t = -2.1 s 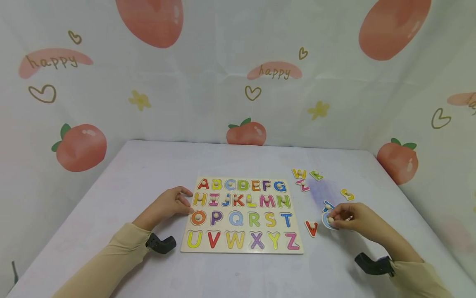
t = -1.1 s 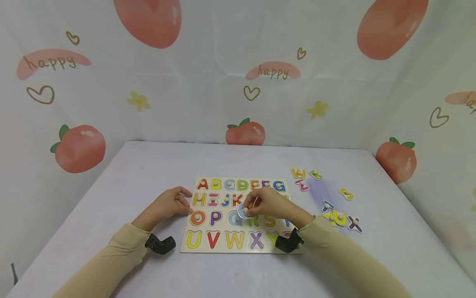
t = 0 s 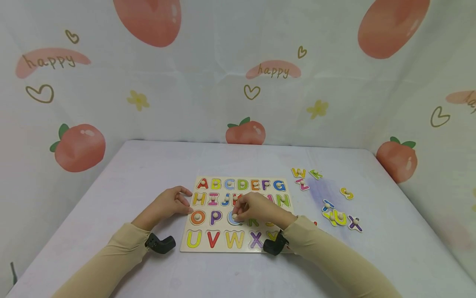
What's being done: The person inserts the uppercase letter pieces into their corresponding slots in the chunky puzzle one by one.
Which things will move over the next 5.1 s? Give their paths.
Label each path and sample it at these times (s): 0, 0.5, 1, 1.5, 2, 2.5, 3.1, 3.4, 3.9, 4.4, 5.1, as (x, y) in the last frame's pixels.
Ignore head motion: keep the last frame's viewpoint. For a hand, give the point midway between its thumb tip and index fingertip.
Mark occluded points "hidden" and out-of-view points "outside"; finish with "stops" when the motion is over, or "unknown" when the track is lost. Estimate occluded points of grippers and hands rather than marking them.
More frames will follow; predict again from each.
green letter R piece: (315, 174) (315, 174) (315, 174) (315, 174) (315, 174) (315, 174) (315, 174) (315, 174) (316, 175) (315, 174) (295, 177)
right hand: (233, 220) (231, 220) (231, 219) (231, 219) (232, 217) (270, 195) (314, 173) (314, 169) (314, 172) (315, 173) (293, 180)

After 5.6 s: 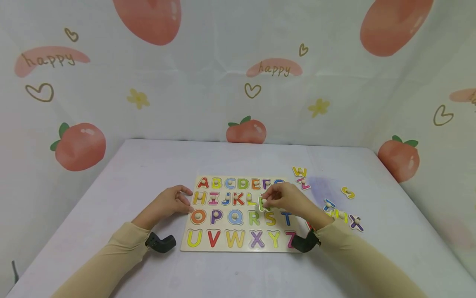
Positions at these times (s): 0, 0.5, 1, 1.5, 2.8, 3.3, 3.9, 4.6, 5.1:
green letter R piece: (263, 203) (253, 217) stops
yellow letter S piece: (348, 192) (348, 192) (348, 192) (348, 192) (348, 192) (348, 192) (348, 192) (296, 196) (274, 214)
right hand: (262, 205) (251, 217) (251, 218) (255, 214) (332, 173) (347, 189) (348, 194) (296, 198) (273, 215)

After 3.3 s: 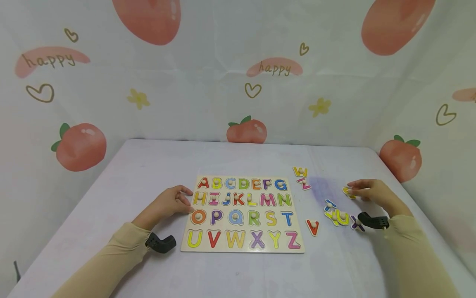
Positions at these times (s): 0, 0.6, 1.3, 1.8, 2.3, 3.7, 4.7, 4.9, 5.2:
yellow letter S piece: (349, 192) (349, 192) (297, 196) (274, 214) (271, 218) stops
right hand: (348, 189) (349, 194) (296, 198) (274, 215) (270, 220) (287, 199) (328, 208) (327, 208) (326, 205)

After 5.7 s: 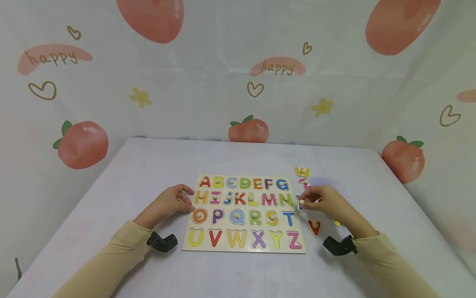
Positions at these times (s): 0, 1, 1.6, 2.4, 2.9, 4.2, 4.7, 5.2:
blue letter T piece: (300, 203) (288, 218) stops
yellow letter U piece: (344, 218) (344, 218) (344, 218) (344, 218) (344, 218) (323, 201) (259, 206) (219, 224)
right hand: (299, 206) (286, 221) (296, 209) (332, 201) (347, 216) (322, 204) (259, 209) (218, 227)

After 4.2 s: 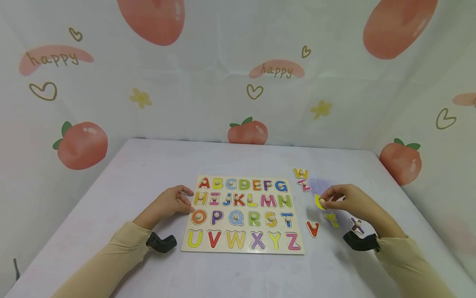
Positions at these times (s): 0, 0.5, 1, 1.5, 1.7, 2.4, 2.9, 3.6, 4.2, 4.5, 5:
yellow letter U piece: (321, 202) (258, 207) (218, 225) (199, 236) (196, 237) stops
right hand: (320, 206) (258, 210) (217, 228) (197, 237) (194, 239) (190, 241) (190, 240) (251, 211) (313, 216) (313, 229) (311, 231)

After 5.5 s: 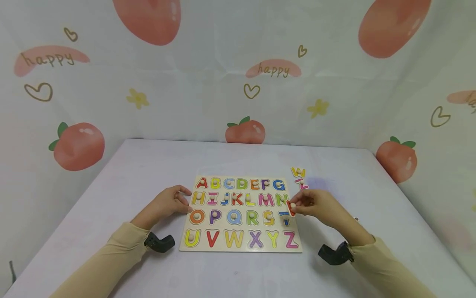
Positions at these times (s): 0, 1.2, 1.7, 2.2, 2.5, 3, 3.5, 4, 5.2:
red letter V piece: (292, 208) (211, 238) stops
yellow letter W piece: (298, 172) (298, 172) (298, 172) (298, 172) (298, 172) (298, 172) (298, 172) (298, 172) (254, 190)
right hand: (289, 210) (208, 239) (206, 239) (216, 229) (246, 212) (295, 177) (299, 166) (297, 173) (255, 196)

